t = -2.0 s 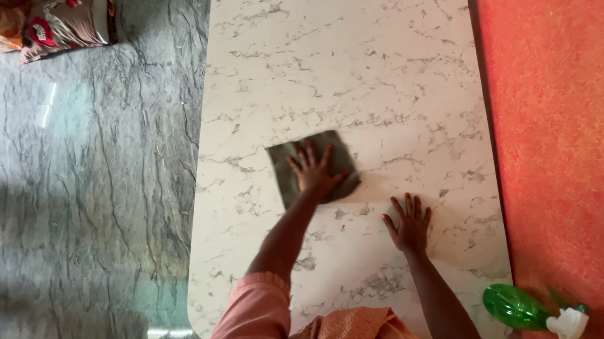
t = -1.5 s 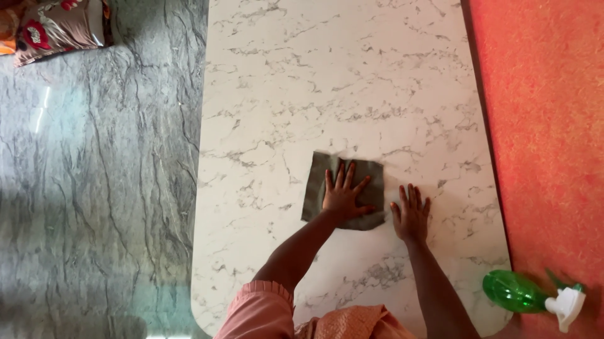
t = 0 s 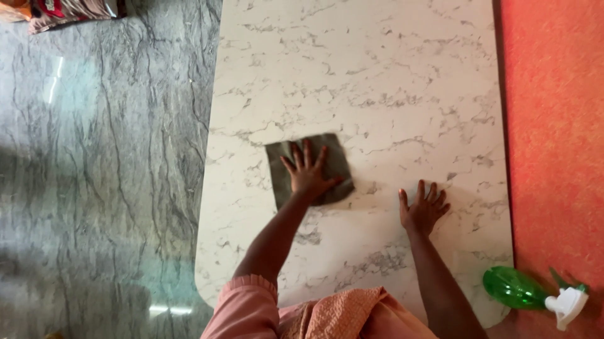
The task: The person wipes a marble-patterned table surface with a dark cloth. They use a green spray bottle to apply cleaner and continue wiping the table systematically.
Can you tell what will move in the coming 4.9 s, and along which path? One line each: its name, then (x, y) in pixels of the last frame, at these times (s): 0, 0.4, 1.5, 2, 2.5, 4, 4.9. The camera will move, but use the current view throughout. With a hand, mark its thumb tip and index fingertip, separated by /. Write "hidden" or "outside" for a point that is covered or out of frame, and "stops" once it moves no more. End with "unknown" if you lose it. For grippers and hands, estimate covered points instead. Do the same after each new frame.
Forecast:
dark square cloth: (309, 171) (352, 195) (235, 210) (292, 221) (358, 225) (242, 240) (324, 221)
left hand: (343, 182)/(325, 147) (381, 219)/(377, 180) (260, 209)/(235, 184) (327, 233)/(310, 197) (383, 252)/(383, 212) (276, 248)/(257, 212) (354, 243)/(347, 202)
right hand: (400, 192)/(423, 181) (406, 189)/(426, 180) (389, 227)/(409, 203) (387, 232)/(405, 212) (391, 233)/(407, 213) (388, 226)/(407, 206) (388, 233)/(406, 213)

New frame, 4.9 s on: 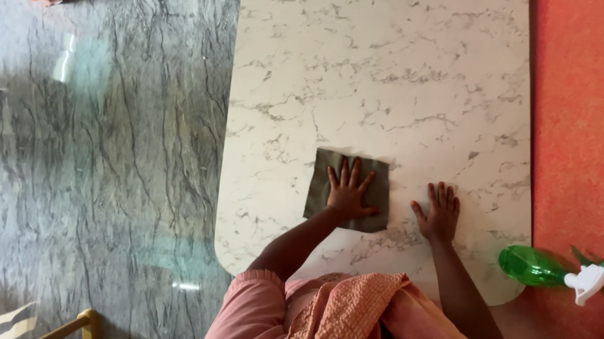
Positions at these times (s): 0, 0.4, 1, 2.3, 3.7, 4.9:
dark square cloth: (348, 190) (369, 171) (374, 189) (278, 247) (380, 236) (297, 175)
left hand: (379, 212)/(372, 171) (399, 192)/(396, 154) (400, 216)/(400, 176) (308, 261)/(297, 223) (398, 271)/(413, 237) (325, 174)/(310, 148)
right hand: (413, 203)/(432, 183) (413, 201)/(432, 181) (420, 198)/(437, 180) (405, 246)/(424, 228) (404, 265)/(418, 252) (405, 260)/(422, 244)

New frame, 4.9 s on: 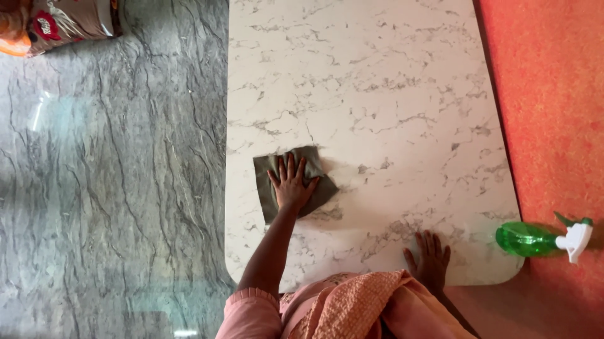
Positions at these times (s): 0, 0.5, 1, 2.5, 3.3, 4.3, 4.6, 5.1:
dark square cloth: (293, 183) (287, 185) (261, 173) (330, 44) (344, 51) (231, 75) (257, 58) (347, 52)
left hand: (319, 179)/(302, 156) (314, 182)/(295, 157) (288, 168)/(265, 146) (360, 48)/(344, 21) (371, 59)/(360, 32) (249, 57)/(214, 53) (287, 46)/(254, 33) (377, 56)/(361, 30)
right hand: (405, 249)/(417, 231) (403, 247)/(417, 232) (395, 174)/(407, 160) (386, 80)/(402, 64) (389, 84)/(405, 71) (386, 80)/(403, 67) (385, 78)/(402, 64) (385, 73)/(404, 59)

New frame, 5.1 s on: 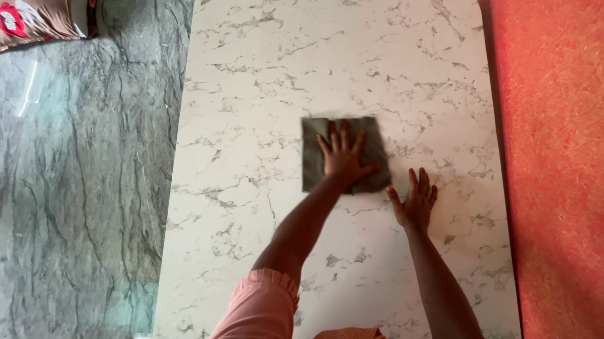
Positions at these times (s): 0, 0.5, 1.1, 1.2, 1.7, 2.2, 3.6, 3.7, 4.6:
dark square cloth: (343, 155) (358, 193) (218, 191) (212, 193) (232, 168) (332, 162) (213, 196) (215, 192) (312, 155)
left hand: (379, 169)/(363, 131) (388, 218)/(384, 179) (251, 181)/(218, 156) (245, 178)/(211, 159) (269, 156)/(232, 136) (370, 173)/(350, 135) (249, 186)/(215, 165) (249, 181)/(214, 161) (349, 166)/(330, 129)
right hand: (387, 188)/(412, 169) (401, 184)/(421, 169) (397, 187)/(413, 176) (396, 187)/(413, 176) (393, 187)/(412, 176) (396, 191)/(411, 180) (393, 188)/(417, 180) stops

